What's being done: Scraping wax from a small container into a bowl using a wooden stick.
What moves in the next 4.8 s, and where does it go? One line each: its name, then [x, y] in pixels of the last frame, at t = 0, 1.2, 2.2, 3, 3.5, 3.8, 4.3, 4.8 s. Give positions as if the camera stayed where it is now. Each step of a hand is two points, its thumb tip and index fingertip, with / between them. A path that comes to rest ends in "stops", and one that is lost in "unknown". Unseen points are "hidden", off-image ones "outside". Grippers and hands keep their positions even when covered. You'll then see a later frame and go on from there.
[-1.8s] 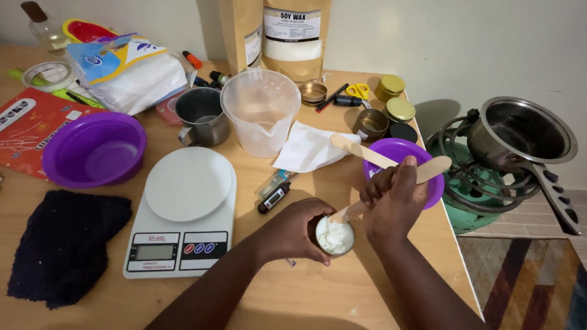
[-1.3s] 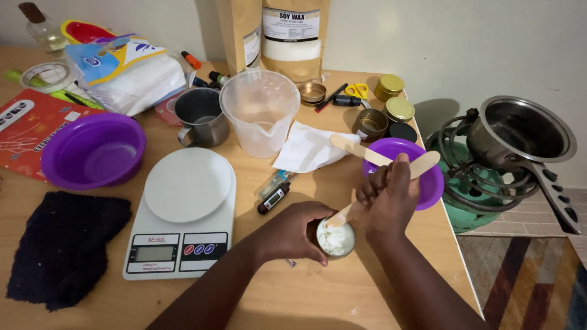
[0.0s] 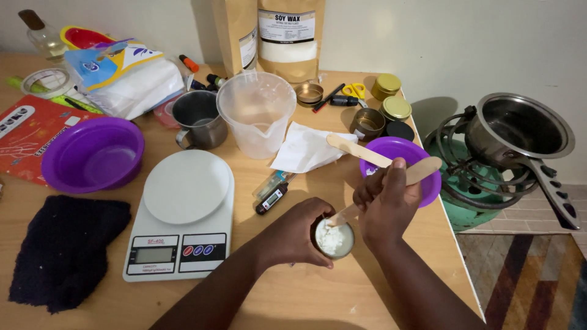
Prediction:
small round tin of white wax: [334, 237] [334, 236] [331, 231] [335, 230] [376, 170] [404, 158] [396, 150] [402, 152]
flat wooden stick: [384, 192] [383, 189] [384, 184] [386, 189] [463, 187] [471, 185] [470, 180] [476, 181]
left hand: [331, 271]/[332, 216] [337, 273]/[334, 209] [320, 253]/[332, 210] [331, 257]/[336, 208] [355, 173]/[384, 143] [377, 153]/[412, 133] [366, 146]/[406, 129] [372, 146]/[411, 133]
right hand: [398, 158]/[387, 183] [398, 156]/[390, 183] [402, 149]/[394, 171] [389, 169]/[388, 187] [472, 178]/[453, 183] [481, 177]/[470, 182] [483, 174]/[470, 177] [491, 175]/[476, 175]

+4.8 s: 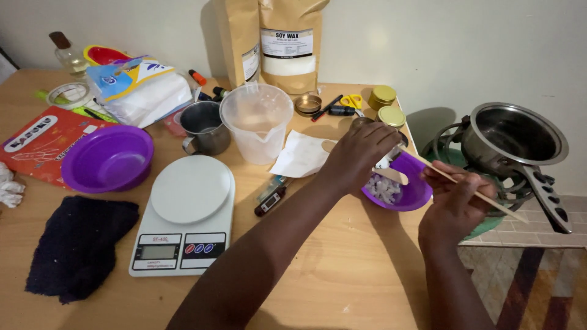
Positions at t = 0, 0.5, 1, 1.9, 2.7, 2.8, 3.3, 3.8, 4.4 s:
small round tin of white wax: [388, 156] [391, 160] [385, 162] [323, 234] [309, 224] stops
flat wooden stick: [386, 172] [386, 172] [386, 172] [386, 172] [369, 144] [370, 147] [375, 146] [380, 141] [384, 141]
left hand: [364, 152]/[400, 140] [380, 147]/[407, 139] [383, 142]/[410, 138] [330, 257]/[322, 208] [358, 132]/[344, 153] [358, 132]/[344, 155] [359, 125]/[347, 151] [381, 144]/[367, 167] [386, 146]/[373, 168]
right hand: [472, 178]/[460, 178] [480, 179]/[456, 181] [470, 181]/[454, 181] [459, 167]/[444, 182] [489, 181]/[475, 179] [480, 177]/[470, 177] [457, 170]/[441, 173] stops

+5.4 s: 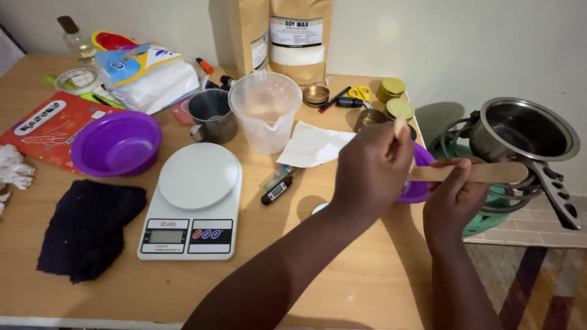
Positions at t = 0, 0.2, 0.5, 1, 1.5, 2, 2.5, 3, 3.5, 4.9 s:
small round tin of white wax: [320, 208] [320, 208] [320, 208] [320, 208] [320, 208] [320, 208] [315, 219] [314, 213] stops
flat wooden stick: [463, 173] [466, 176] [478, 181] [482, 185] [474, 178] [455, 174] [375, 165] [384, 181] [380, 183] [388, 193]
flat wooden stick: [400, 130] [406, 132] [403, 141] [395, 133] [372, 143] [360, 151] stops
left hand: [403, 132]/[386, 157] [410, 138]/[396, 158] [403, 147]/[395, 164] [395, 138]/[385, 159] [361, 127]/[337, 125] [332, 238]/[329, 180] [326, 248]/[326, 198] [322, 244]/[325, 199] [320, 244]/[324, 199] [318, 252]/[321, 196]
right hand: [468, 162]/[442, 168] [469, 164]/[447, 168] [481, 168]/[458, 172] [493, 175]/[477, 174] [481, 166]/[462, 168] [482, 162]/[470, 165] [387, 146]/[376, 154] [392, 165]/[378, 172] [390, 168]/[377, 174] [398, 178]/[384, 182]

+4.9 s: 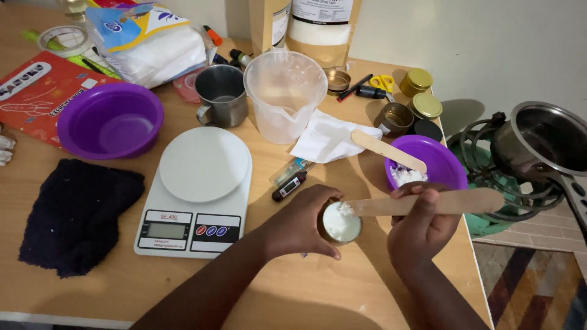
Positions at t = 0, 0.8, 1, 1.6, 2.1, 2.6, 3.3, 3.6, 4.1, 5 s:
small round tin of white wax: [340, 223] [349, 223] [349, 223] [350, 230] [353, 234] [357, 231] [352, 230] [350, 233] [347, 228] [343, 229]
flat wooden stick: [423, 204] [412, 211] [410, 205] [399, 194] [417, 221] [398, 230] [400, 205] [421, 211] [399, 212] [406, 225]
right hand: [437, 190]/[417, 191] [414, 198]/[398, 197] [419, 194]/[403, 192] [413, 183]/[391, 183] [414, 209]/[400, 212] [402, 221]/[381, 218] [413, 198]/[395, 193] [426, 200]/[412, 197] [406, 208]/[391, 200] [402, 219]/[396, 212]

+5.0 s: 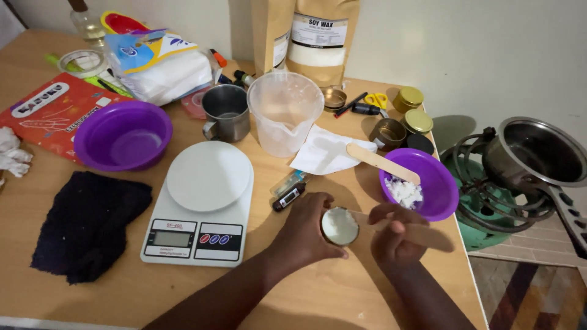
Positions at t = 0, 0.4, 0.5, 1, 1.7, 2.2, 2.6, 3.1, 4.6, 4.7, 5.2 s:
flat wooden stick: [400, 230] [390, 226] [389, 226] [416, 209] [395, 214] [416, 213] [395, 213] [413, 205] [393, 217] [394, 214] [405, 195]
right hand: [396, 224]/[391, 219] [388, 223]/[383, 218] [385, 221]/[380, 219] [427, 202]/[412, 197] [399, 204]/[385, 203] [421, 202]/[408, 201] [390, 203]/[378, 203] [415, 192]/[400, 195] [387, 205]/[377, 207] [391, 202]/[378, 204] [410, 179]/[399, 184]

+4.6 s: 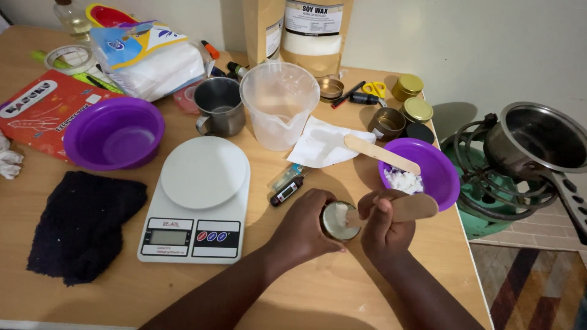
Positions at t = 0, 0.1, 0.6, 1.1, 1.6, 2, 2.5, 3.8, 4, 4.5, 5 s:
flat wooden stick: [391, 212] [392, 209] [403, 188] [386, 183] [379, 186] [384, 184] [392, 180] [438, 184] [420, 195] [390, 198] [397, 202]
right hand: [385, 199]/[374, 201] [388, 196]/[376, 199] [409, 171]/[397, 176] [395, 165]/[391, 174] [391, 167]/[390, 172] [393, 165]/[392, 167] [402, 164]/[401, 162] [455, 177]/[442, 172] [425, 188]/[418, 182] [392, 198]/[381, 190] [381, 188]/[387, 191]

